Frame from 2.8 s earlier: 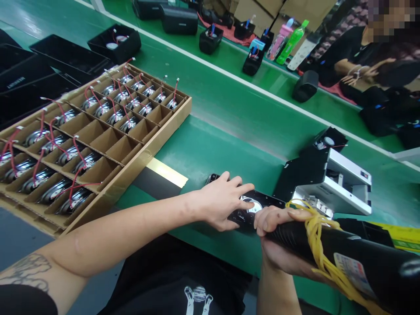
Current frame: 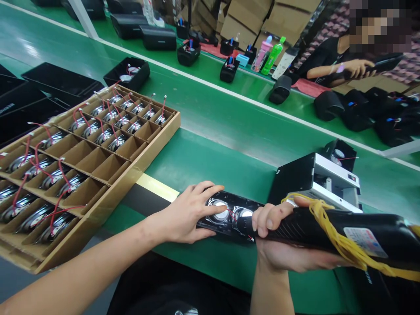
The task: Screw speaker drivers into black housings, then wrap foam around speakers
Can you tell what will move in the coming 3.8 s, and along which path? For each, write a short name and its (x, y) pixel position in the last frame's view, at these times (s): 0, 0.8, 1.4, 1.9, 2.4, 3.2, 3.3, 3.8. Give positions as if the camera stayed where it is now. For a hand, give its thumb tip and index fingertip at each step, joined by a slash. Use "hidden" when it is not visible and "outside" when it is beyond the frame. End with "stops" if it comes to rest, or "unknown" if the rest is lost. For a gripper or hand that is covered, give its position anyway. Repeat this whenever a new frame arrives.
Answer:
black electric screwdriver: (328, 231) (319, 260) outside outside outside (280, 226) (274, 221) (263, 217)
black housing with two speakers: (230, 216) (228, 218) (255, 221) (261, 226) (256, 226) (208, 212) (204, 210) (201, 207)
left hand: (212, 231)/(226, 210) (212, 235)/(225, 213) (211, 223)/(225, 211) (212, 222)/(226, 211) (203, 223)/(226, 210) (207, 231)/(222, 210) stops
right hand: (372, 269)/(295, 201) (296, 245)/(266, 227) unknown

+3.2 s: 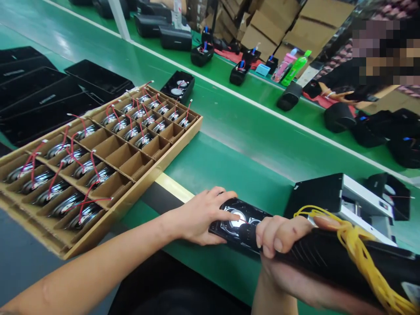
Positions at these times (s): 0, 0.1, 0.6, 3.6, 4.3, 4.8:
black electric screwdriver: (335, 255) (325, 248) (307, 241) hidden hidden hidden
black housing with two speakers: (243, 225) (239, 223) (235, 219) (256, 111) (255, 116) (255, 116)
left hand: (224, 241)/(241, 221) (225, 241)/(240, 220) (225, 240)/(240, 220) (255, 135)/(248, 119) (183, 213)/(192, 208) (165, 228)/(179, 212)
right hand: (384, 298)/(314, 223) (362, 285)/(306, 219) (316, 263)/(285, 215) unknown

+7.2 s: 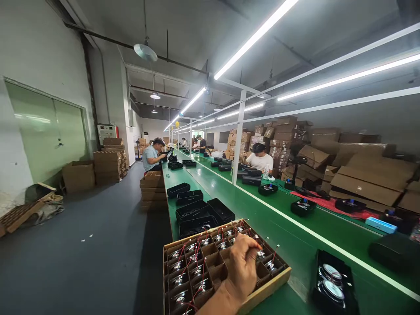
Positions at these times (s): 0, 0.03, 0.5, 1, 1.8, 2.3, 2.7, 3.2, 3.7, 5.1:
left hand: (256, 246)/(259, 252) (262, 252)/(266, 259) unknown

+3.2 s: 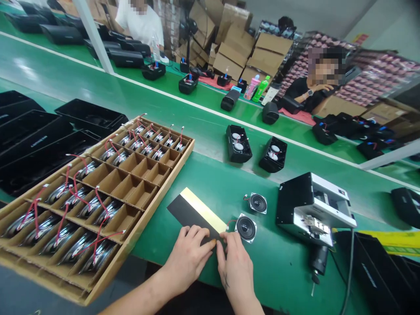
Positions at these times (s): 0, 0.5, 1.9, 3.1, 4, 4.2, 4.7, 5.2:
black foam strip: hidden hidden (218, 240) (243, 202) (164, 244) (163, 247) (179, 233) (210, 229)
black foam sheet with yellow backing: (197, 216) (187, 224) (189, 225) (188, 230) (193, 224) stops
left hand: (209, 248)/(215, 245) (205, 257)/(211, 253) (204, 259)/(212, 244) (193, 258)/(203, 244) (116, 238)/(134, 224) (125, 237)/(144, 222) (141, 237)/(156, 219) (196, 253)/(202, 232)
right hand: (222, 241)/(221, 239) (217, 252)/(216, 245) (220, 240)/(219, 245) (290, 204)/(260, 206) (182, 209)/(178, 220) (177, 210)/(173, 221) (196, 205)/(193, 211) (227, 220)/(222, 222)

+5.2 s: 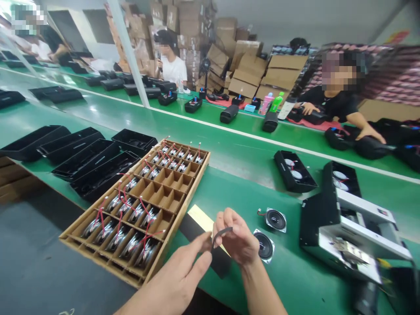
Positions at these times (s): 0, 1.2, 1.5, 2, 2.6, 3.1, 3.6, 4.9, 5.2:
speaker driver with red wire: (263, 245) (263, 245) (263, 245) (265, 247) (270, 274) (276, 287) (278, 291) (293, 306) (294, 305)
black foam strip: (220, 234) outside outside outside (308, 288) (290, 278) (290, 279) (301, 283) (300, 283)
left hand: (207, 256)/(214, 240) outside outside (266, 245)/(272, 235) (279, 275)/(281, 273) (286, 289)/(287, 294) (288, 293)/(287, 301) (296, 284)/(300, 300) (301, 285)/(300, 298)
right hand: (235, 227)/(231, 230) outside outside (321, 306)/(305, 304) (303, 281)/(297, 290) (290, 277)/(290, 285) (290, 280)/(291, 289) (315, 285)/(319, 303) (312, 286)/(314, 301)

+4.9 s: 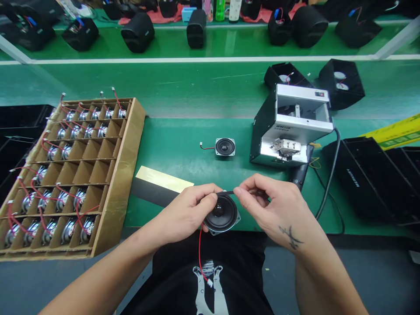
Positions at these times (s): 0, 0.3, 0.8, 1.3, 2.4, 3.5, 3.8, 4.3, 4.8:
speaker driver with red wire: (221, 213) (221, 211) (222, 209) (222, 207) (218, 208) (217, 211) (217, 210) (217, 208) (207, 204)
black foam strip: (228, 192) (227, 192) (228, 194) (229, 193) (230, 196) (228, 201) (229, 200) (231, 199) (232, 175)
left hand: (222, 195)/(229, 205) (225, 194)/(228, 204) (222, 193)/(223, 203) (226, 192)/(222, 200) (218, 191)/(222, 199) (223, 196)/(219, 203) (224, 197)/(218, 202) (223, 196)/(218, 199) (211, 191)/(218, 193)
right hand: (238, 189)/(242, 200) (236, 191)/(239, 201) (236, 193)/(237, 202) (237, 194)/(233, 198) (239, 198)/(240, 208) (236, 202)/(235, 213) (236, 203)/(235, 213) (225, 212)/(225, 204) (273, 182)/(268, 187)

